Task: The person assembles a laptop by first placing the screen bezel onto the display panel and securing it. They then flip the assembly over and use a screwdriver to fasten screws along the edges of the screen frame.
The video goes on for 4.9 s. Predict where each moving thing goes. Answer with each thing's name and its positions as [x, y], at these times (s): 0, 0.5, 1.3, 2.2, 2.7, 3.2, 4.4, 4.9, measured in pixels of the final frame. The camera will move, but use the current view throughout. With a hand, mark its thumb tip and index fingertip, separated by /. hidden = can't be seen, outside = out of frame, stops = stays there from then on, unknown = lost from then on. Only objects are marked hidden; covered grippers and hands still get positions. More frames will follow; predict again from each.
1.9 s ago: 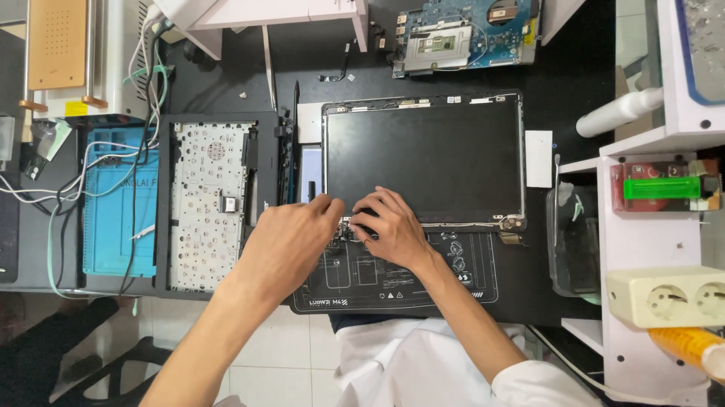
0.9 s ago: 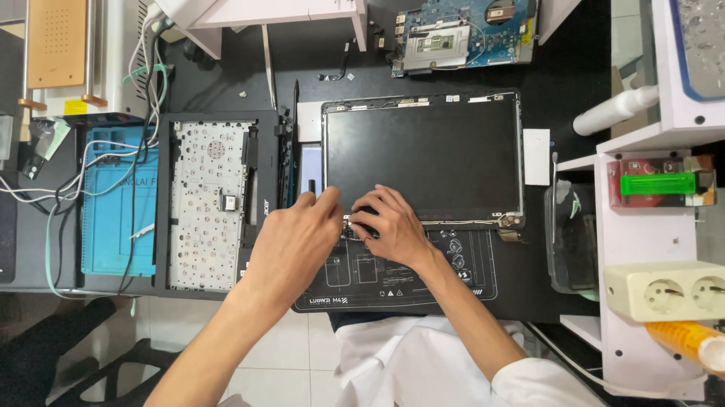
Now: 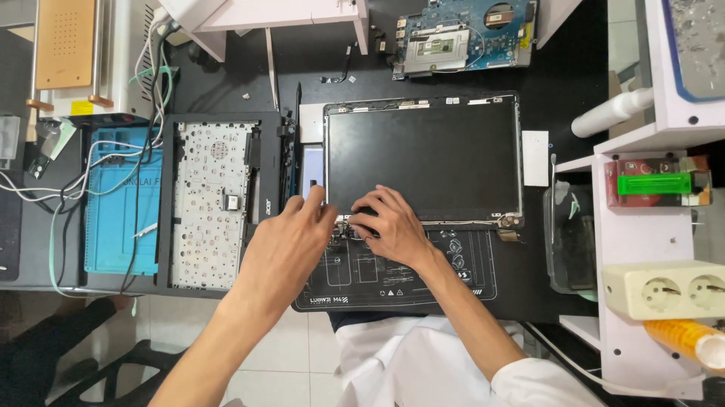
black-handled screwdriver: hidden hidden [312, 227] [263, 235] [290, 233] [307, 228] hidden hidden
left hand: [308, 237]/[317, 221] [320, 229]/[310, 223] [304, 235]/[291, 226] [247, 246]/[230, 249] [279, 240]/[267, 238] [296, 235]/[285, 232] [315, 241]/[320, 230] [305, 232]/[312, 222]
right hand: [357, 228]/[355, 221] [356, 228]/[354, 222] [352, 223]/[355, 217] [311, 218]/[298, 203] [342, 228]/[339, 220] stops

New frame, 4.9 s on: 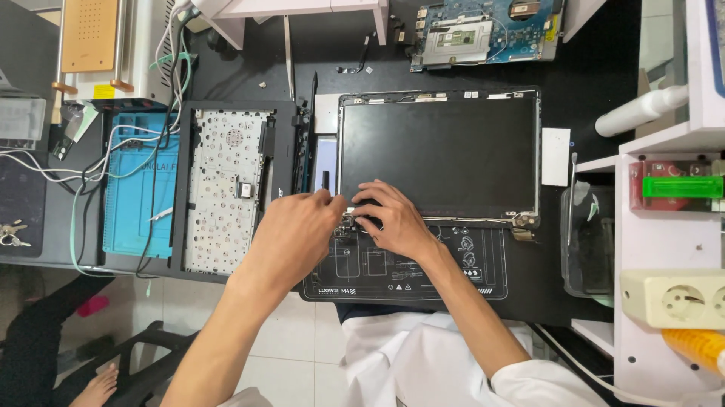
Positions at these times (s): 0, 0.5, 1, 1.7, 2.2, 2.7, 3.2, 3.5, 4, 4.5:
black-handled screwdriver: hidden hidden hidden hidden [335, 212] [333, 216] [329, 218] [322, 222] [291, 218] [276, 220]
left hand: [320, 222]/[327, 212] [318, 227]/[326, 215] [329, 223]/[334, 208] [330, 214]/[325, 200] [326, 211]/[311, 205] [317, 221]/[309, 210] [317, 224]/[307, 214] [309, 225]/[303, 212] [278, 222]/[265, 216] [261, 224]/[246, 222]
right hand: [361, 220]/[358, 213] [361, 221]/[356, 214] [361, 221]/[358, 214] [361, 220]/[358, 215] [361, 221]/[358, 214] [360, 221]/[358, 216] [360, 221]/[358, 216] [359, 223]/[355, 216] [330, 217]/[330, 211] [334, 205]/[326, 196]

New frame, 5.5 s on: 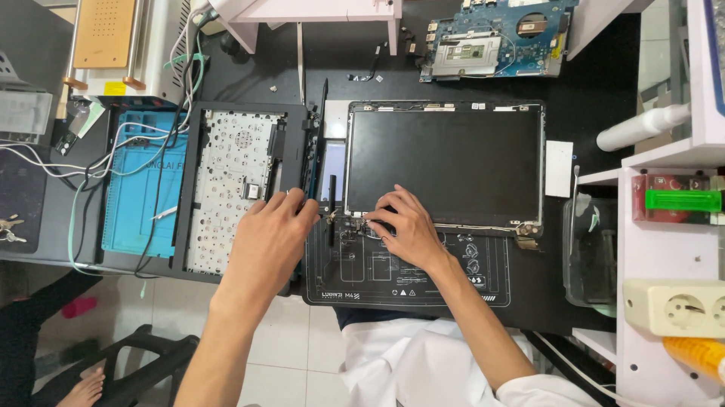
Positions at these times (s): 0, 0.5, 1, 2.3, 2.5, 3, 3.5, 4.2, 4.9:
black-handled screwdriver: [324, 216] [341, 214] hidden hidden hidden [339, 217] [332, 218] [305, 215] [278, 211]
left hand: [309, 221]/[307, 215] [333, 212]/[319, 216] [333, 213]/[327, 204] [320, 220]/[325, 210] [311, 226]/[325, 204] [311, 224]/[321, 207] [321, 228]/[318, 206] [291, 218]/[278, 212] [254, 212]/[236, 220]
right hand: [372, 225]/[370, 219] [371, 225]/[371, 218] [372, 224]/[371, 216] [372, 226]/[370, 218] [370, 228]/[370, 217] [368, 227]/[371, 218] [369, 226]/[371, 219] [343, 221]/[342, 209] [352, 226]/[339, 219]

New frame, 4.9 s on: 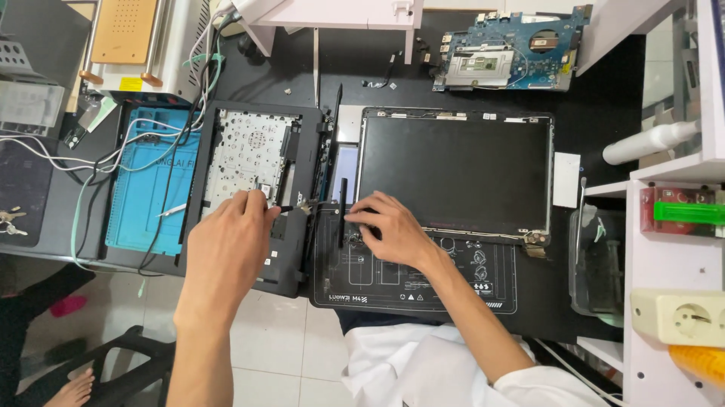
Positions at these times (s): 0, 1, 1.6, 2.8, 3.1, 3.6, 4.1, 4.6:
black-handled screwdriver: [297, 208] [353, 177] [365, 192] [466, 215] [525, 222] [547, 226] [579, 239] hidden
left hand: [274, 208]/[256, 216] [350, 208]/[334, 218] [365, 231]/[344, 239] [437, 220]/[437, 211] [501, 223]/[508, 213] [511, 223]/[533, 217] [551, 239]/[551, 231] [584, 255]/[577, 248]
right hand: [363, 227]/[350, 220] [364, 240]/[367, 228] [380, 239]/[382, 217] [549, 253]/[574, 237] [545, 260]/[574, 237] [544, 261]/[573, 237] stops

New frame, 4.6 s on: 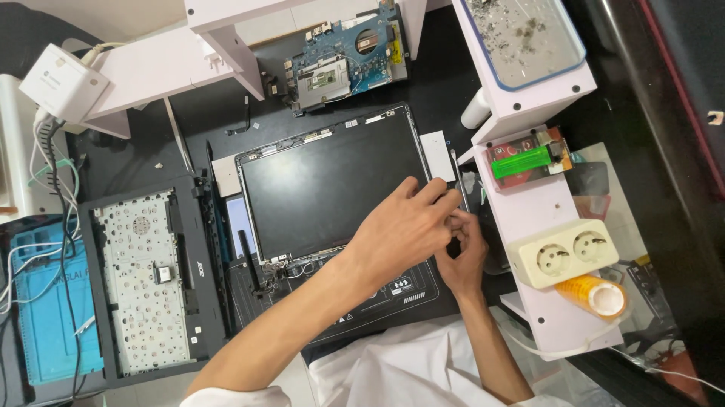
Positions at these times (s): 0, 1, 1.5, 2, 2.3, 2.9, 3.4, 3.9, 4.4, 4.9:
black-handled screwdriver: hidden hidden hidden hidden hidden hidden hidden [371, 221] [261, 275] [203, 293]
left hand: [432, 233]/[424, 229] [451, 233]/[442, 234] [456, 238]/[450, 246] [458, 235]/[446, 235] [448, 239]/[448, 230] [441, 234]/[438, 230] [427, 231]/[428, 222] [347, 221]/[336, 222] [235, 293]/[236, 293] [185, 324]/[189, 326]
right hand: [432, 234]/[447, 211] [432, 234]/[447, 222] [431, 240]/[446, 224] [433, 230]/[450, 214] [436, 226]/[455, 208] [436, 232]/[448, 218] [451, 231]/[453, 221] [431, 228]/[433, 209] [324, 239]/[317, 233] [238, 267]/[226, 263]

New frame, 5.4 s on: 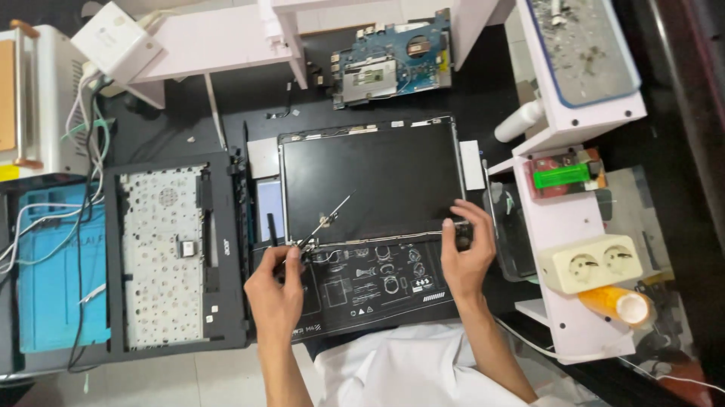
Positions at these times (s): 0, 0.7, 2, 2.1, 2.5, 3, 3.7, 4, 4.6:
black-handled screwdriver: [318, 227] [344, 195] [464, 213] [470, 214] hidden hidden hidden hidden hidden
left hand: [295, 250]/[293, 253] [326, 221]/[321, 207] [437, 208]/[447, 205] [443, 210]/[454, 207] [495, 224]/[493, 215] [495, 211]/[498, 204] [493, 218]/[493, 210] [487, 221]/[485, 214] [493, 223]/[496, 211]
right hand: [443, 220]/[446, 212] [457, 230]/[473, 203] [458, 233]/[477, 207] [459, 233]/[478, 207] [462, 233]/[484, 210] [457, 234]/[479, 214] [459, 237]/[475, 218] stops

